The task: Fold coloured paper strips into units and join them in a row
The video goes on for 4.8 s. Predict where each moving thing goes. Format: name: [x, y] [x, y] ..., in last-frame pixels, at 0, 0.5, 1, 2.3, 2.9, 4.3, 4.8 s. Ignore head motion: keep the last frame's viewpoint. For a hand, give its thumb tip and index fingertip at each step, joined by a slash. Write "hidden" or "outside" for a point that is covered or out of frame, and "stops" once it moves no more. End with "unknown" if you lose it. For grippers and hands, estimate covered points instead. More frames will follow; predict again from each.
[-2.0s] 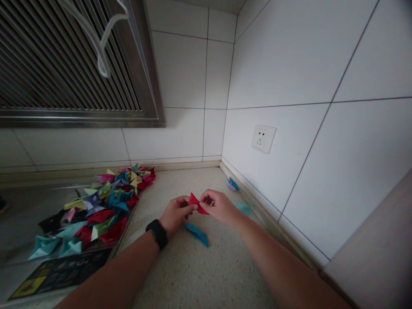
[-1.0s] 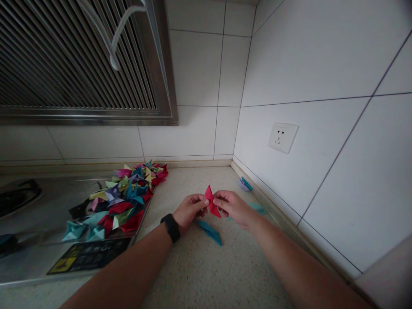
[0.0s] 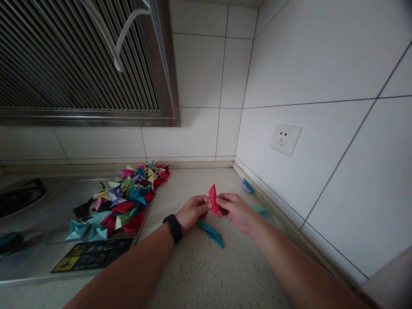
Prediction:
red paper boat: [214, 201] [214, 200] [215, 202] [208, 194] [242, 186] stops
left hand: [214, 205]/[212, 207] [212, 202]/[211, 204] [216, 207]/[213, 207] [204, 193]/[203, 196] [209, 198]/[213, 202] [213, 201]/[216, 206] [213, 201]/[215, 206]
right hand: [215, 199]/[214, 204] [214, 203]/[213, 207] [216, 201]/[214, 200] [220, 203]/[219, 204] [251, 191]/[253, 192] [252, 191]/[254, 191] [224, 207]/[223, 208]

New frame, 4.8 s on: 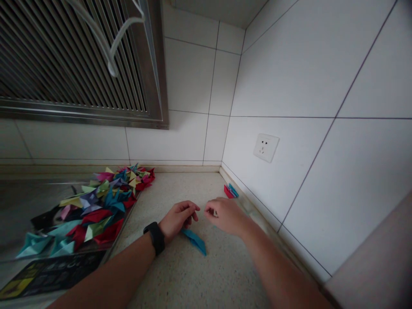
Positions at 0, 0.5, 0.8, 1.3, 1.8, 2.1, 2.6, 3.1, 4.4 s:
blue paper boat: [195, 240] [195, 240] [192, 238] [190, 246] [196, 206] [197, 209] [195, 216] [198, 205] [196, 208]
left hand: [196, 207]/[199, 211] [196, 206]/[198, 209] [188, 200]/[190, 202] [189, 201]/[192, 204] [196, 207]/[195, 208] [198, 212]/[196, 212] [202, 218]/[201, 219] [198, 210]/[198, 207] [196, 209]/[196, 204]
right hand: [207, 212]/[207, 214] [205, 208]/[208, 210] [191, 258]/[194, 238] [201, 256]/[192, 247] [198, 207]/[198, 207] [198, 206]/[199, 210] [200, 209]/[201, 215] [202, 209]/[202, 213] [201, 208]/[198, 205]

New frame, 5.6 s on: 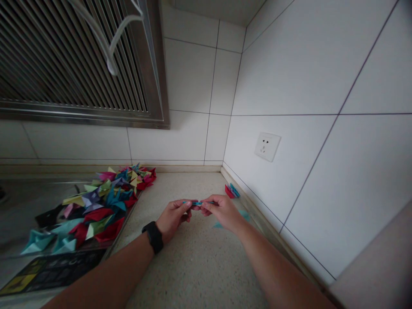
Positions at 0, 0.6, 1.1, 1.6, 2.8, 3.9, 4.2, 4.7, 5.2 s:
blue paper boat: [198, 204] [197, 204] [200, 202] [199, 203] [200, 199] [227, 191] stops
left hand: [192, 203]/[198, 202] [194, 205]/[197, 205] [193, 200]/[196, 201] [192, 200]/[195, 201] [188, 194]/[188, 190] [194, 203]/[198, 205] stops
right hand: [203, 204]/[201, 206] [202, 206]/[201, 209] [204, 205]/[204, 209] [205, 205]/[203, 207] [211, 202]/[207, 202] [223, 204]/[228, 201] [223, 205]/[230, 204] [224, 204]/[230, 204] [225, 202]/[229, 199]

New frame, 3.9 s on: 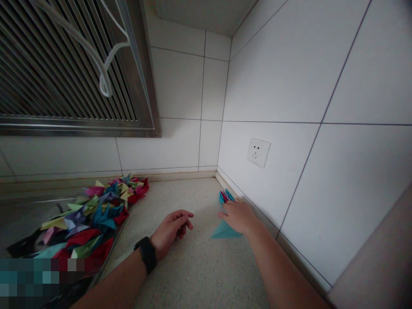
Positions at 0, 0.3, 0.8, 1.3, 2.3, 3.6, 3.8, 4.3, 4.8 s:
light teal paper sheet: [227, 231] [227, 231] [227, 231] [227, 231] [227, 231] [230, 235] [228, 236] [242, 229] [242, 229]
left hand: [188, 216]/[193, 217] [189, 216]/[193, 218] [190, 216]/[194, 219] [187, 214]/[194, 220] [185, 210]/[192, 218] [187, 213]/[192, 220] [187, 213]/[192, 220] [188, 213]/[193, 220] [193, 228]/[196, 228]
right hand: [219, 213]/[224, 209] [218, 213]/[225, 212] [219, 212]/[225, 212] [220, 211]/[224, 207] [222, 228]/[213, 220] [242, 233]/[233, 229] [242, 238]/[234, 231] [206, 227]/[209, 221] [195, 248]/[197, 246]

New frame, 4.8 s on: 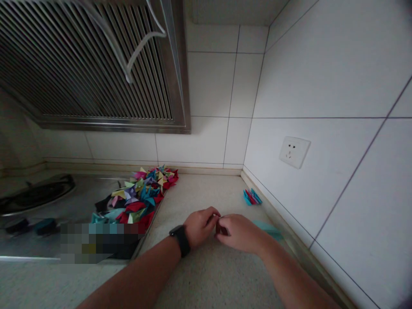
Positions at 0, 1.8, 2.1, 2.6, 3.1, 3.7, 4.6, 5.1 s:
yellow paper boat: hidden [171, 177] [206, 207] [215, 220] [213, 219] [213, 218] [215, 221] [214, 223]
left hand: [218, 218]/[221, 218] [172, 183]/[175, 175] [206, 210]/[208, 201] [215, 226]/[215, 212] [214, 224]/[215, 214] [214, 221]/[214, 223] [215, 223]/[214, 225] [213, 223]/[214, 227]
right hand: [219, 235]/[221, 234] [223, 232]/[222, 232] [222, 222]/[219, 208] [219, 231]/[214, 215] [216, 224]/[214, 217] [215, 220]/[214, 218] [217, 223]/[219, 226] [216, 223]/[218, 227]

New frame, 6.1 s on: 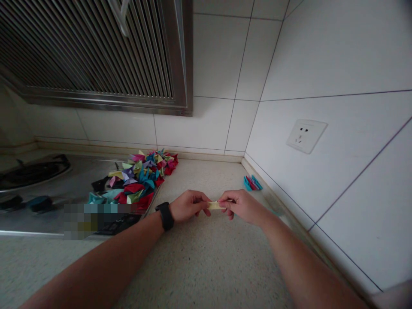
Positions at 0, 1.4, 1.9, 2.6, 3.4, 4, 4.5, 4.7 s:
yellow paper boat: [215, 205] [219, 225] [219, 224] [216, 222] [217, 223] [218, 224] stops
left hand: [211, 205]/[212, 208] [214, 219]/[212, 220] [211, 219]/[210, 219] [209, 221]/[208, 220] [209, 221]/[209, 220] [212, 219]/[211, 220] stops
right hand: [219, 204]/[219, 207] [219, 221]/[217, 221] [223, 222]/[219, 222] [234, 223]/[228, 224] [229, 226]/[223, 222] [221, 222]/[219, 222] stops

